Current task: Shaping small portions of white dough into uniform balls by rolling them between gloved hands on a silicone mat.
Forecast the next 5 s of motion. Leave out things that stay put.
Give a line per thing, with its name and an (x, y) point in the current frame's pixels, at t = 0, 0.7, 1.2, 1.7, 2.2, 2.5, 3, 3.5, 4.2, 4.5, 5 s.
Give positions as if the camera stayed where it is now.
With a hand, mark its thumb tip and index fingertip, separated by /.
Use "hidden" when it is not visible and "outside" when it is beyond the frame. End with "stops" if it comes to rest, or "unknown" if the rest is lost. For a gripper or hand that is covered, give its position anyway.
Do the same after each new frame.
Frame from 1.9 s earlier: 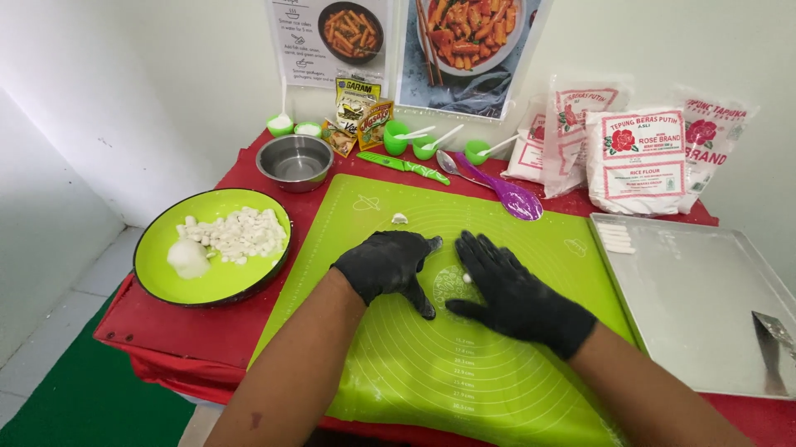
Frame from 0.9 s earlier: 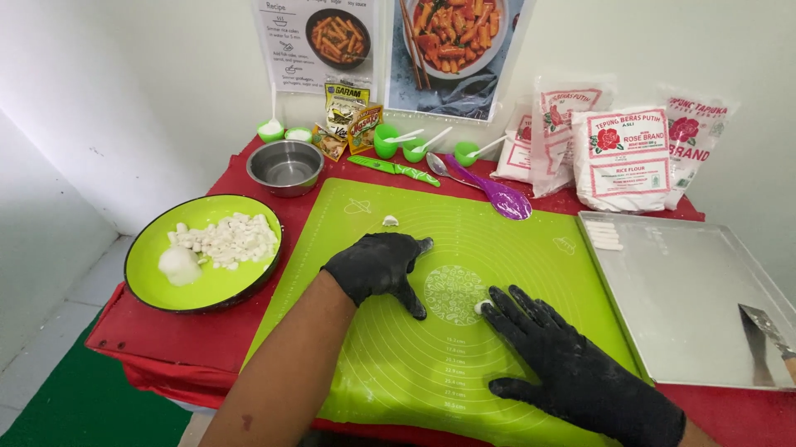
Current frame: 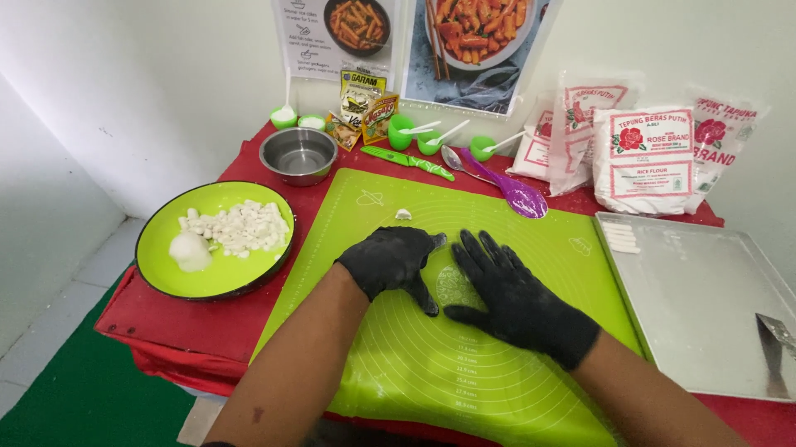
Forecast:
small white dough roll: hidden hidden hidden (491, 304) (481, 290) (470, 275) (472, 274) (478, 288) (484, 289) (469, 265) (498, 302)
right hand: (450, 319)/(456, 249) (474, 368)/(482, 287) (442, 297)/(449, 238) (500, 378)/(495, 302) (473, 340)/(478, 268) (458, 303)/(461, 247) (461, 294)/(459, 245) (471, 328)/(473, 264) (484, 336)/(480, 269) (448, 286)/(452, 226) (507, 386)/(505, 295)

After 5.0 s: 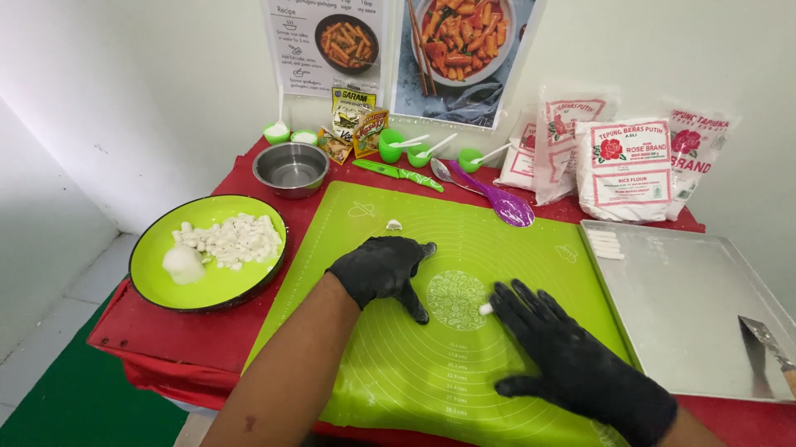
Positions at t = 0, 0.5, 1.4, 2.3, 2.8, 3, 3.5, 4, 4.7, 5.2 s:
small white dough roll: (486, 308) (468, 291) (489, 317) (486, 316) (484, 315) (485, 316) (486, 317) (487, 318) (458, 286) (482, 316)
left hand: (422, 326)/(435, 248) (422, 325)/(435, 246) (419, 323)/(434, 244) (418, 321)/(434, 245) (421, 326)/(433, 246) (421, 325)/(435, 245) (430, 304)/(434, 240) (421, 324)/(433, 244) stops
right hand: (497, 390)/(493, 300) (463, 344)/(467, 263) (500, 413)/(490, 318) (448, 351)/(447, 270) (490, 414)/(481, 314) (458, 369)/(456, 279) (444, 342)/(442, 261) (495, 419)/(486, 321) (445, 329)/(445, 256) (501, 403)/(486, 311)

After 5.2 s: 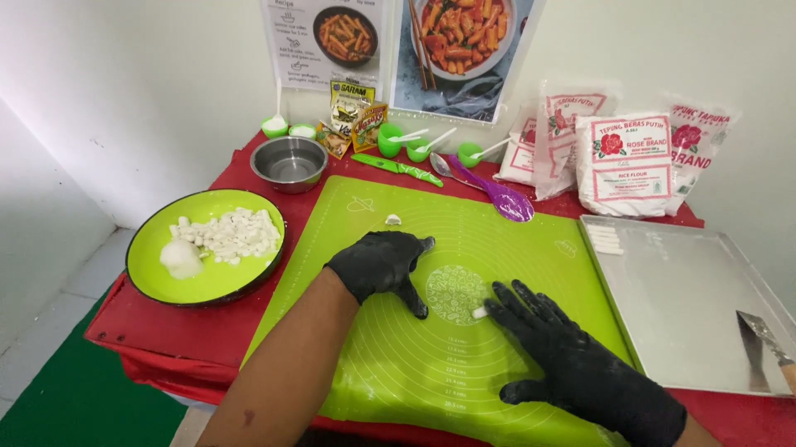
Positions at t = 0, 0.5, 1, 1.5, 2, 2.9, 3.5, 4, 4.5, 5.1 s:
small white dough roll: (481, 312) (467, 287) (464, 282) (485, 312) (455, 277) (491, 308) (457, 274) (468, 297) (487, 306) (488, 308)
left hand: (419, 320)/(434, 240) (424, 313)/(433, 241) (428, 305)/(435, 239) (421, 320)/(433, 241) (422, 314)/(432, 240) (421, 319)/(433, 242) (420, 320)/(434, 241) (419, 322)/(434, 242) (420, 320)/(433, 243) (435, 292)/(436, 238)
right hand: (500, 398)/(486, 307) (460, 340)/(459, 260) (455, 331)/(454, 255) (504, 415)/(495, 311) (444, 320)/(446, 245) (521, 405)/(516, 305) (435, 304)/(449, 234) (466, 365)/(465, 276) (489, 410)/(480, 310) (422, 300)/(436, 231)

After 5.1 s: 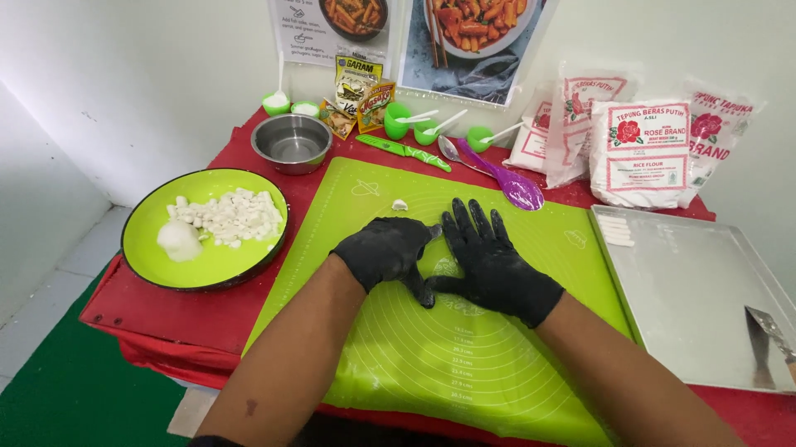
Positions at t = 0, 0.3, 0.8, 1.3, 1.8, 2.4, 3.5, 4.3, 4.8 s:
small white dough roll: (497, 299) (497, 300) (498, 302) (459, 265) (492, 290) (483, 294) (498, 307) (468, 260) (493, 303)
left hand: (442, 281)/(444, 226) (427, 310)/(442, 229) (427, 309)/(441, 229) (432, 295)/(439, 228) (425, 308)/(441, 228) (428, 309)/(442, 229) (425, 310)/(441, 230) (434, 290)/(441, 227) (427, 308)/(441, 227)
right hand: (428, 289)/(444, 218) (468, 361)/(466, 272) (503, 410)/(490, 307) (430, 296)/(444, 223) (480, 380)/(473, 284) (488, 370)/(482, 279) (506, 412)/(494, 311) (446, 281)/(451, 216) (508, 405)/(504, 304)

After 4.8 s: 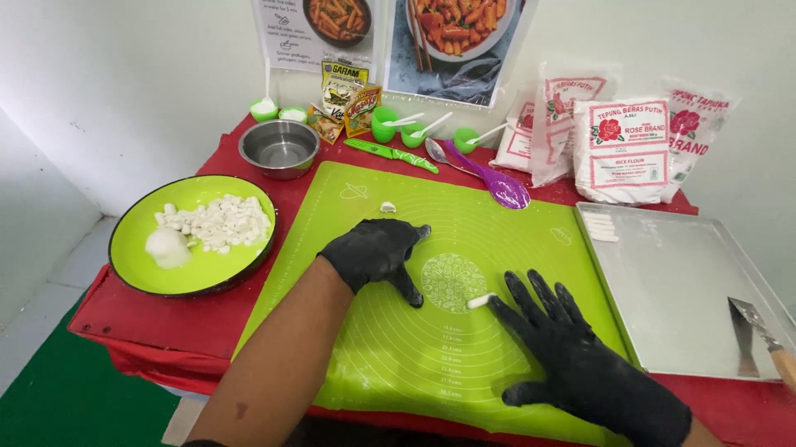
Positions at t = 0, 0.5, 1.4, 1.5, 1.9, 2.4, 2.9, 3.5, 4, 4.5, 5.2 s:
small white dough roll: (481, 300) (468, 283) (470, 286) (478, 296) (484, 301) (450, 259) (458, 280) (464, 290) (447, 258) hidden hidden
left hand: (416, 307)/(430, 228) (416, 309)/(431, 228) (418, 308)/(431, 227) (415, 308)/(431, 228) (418, 307)/(430, 230) (420, 300)/(429, 228) (419, 309)/(433, 230) (420, 306)/(432, 229) (424, 288)/(431, 227) (418, 306)/(431, 228) (428, 289)/(432, 226)
right hand: (499, 401)/(491, 301) (469, 346)/(469, 261) (473, 363)/(476, 269) (487, 387)/(486, 286) (496, 406)/(488, 306) (426, 286)/(443, 219) (457, 355)/(456, 264) (470, 380)/(466, 286) (422, 294)/(436, 219) (464, 383)/(461, 283) (431, 327)/(441, 241)

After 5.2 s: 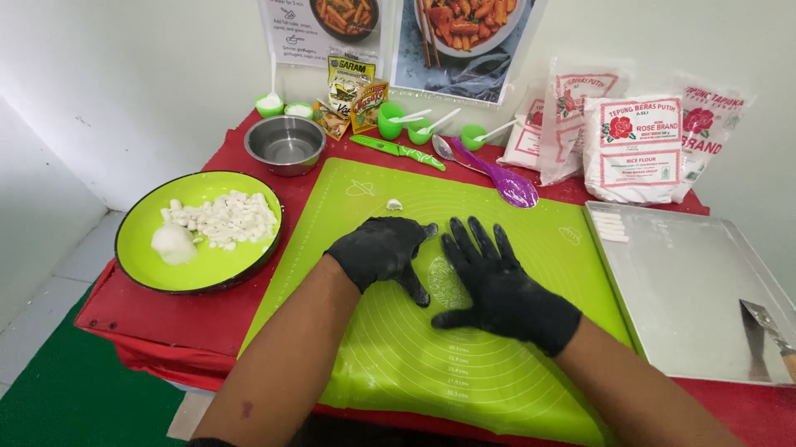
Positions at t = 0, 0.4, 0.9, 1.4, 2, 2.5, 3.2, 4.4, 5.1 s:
small white dough roll: hidden hidden (481, 299) (465, 273) (463, 279) (484, 302) (461, 257) (464, 265) (460, 251)
left hand: (430, 289)/(435, 226) (424, 291)/(430, 228) (422, 307)/(435, 227) (426, 300)/(434, 228) (429, 295)/(435, 228) (423, 305)/(435, 227) (430, 297)/(436, 228) stops
right hand: (433, 328)/(445, 241) (434, 326)/(445, 241) (498, 401)/(492, 292) (462, 332)/(458, 251) (462, 348)/(454, 261) (499, 404)/(488, 298) (438, 280)/(445, 213) (455, 318)/(459, 239) (469, 254)/(464, 227)

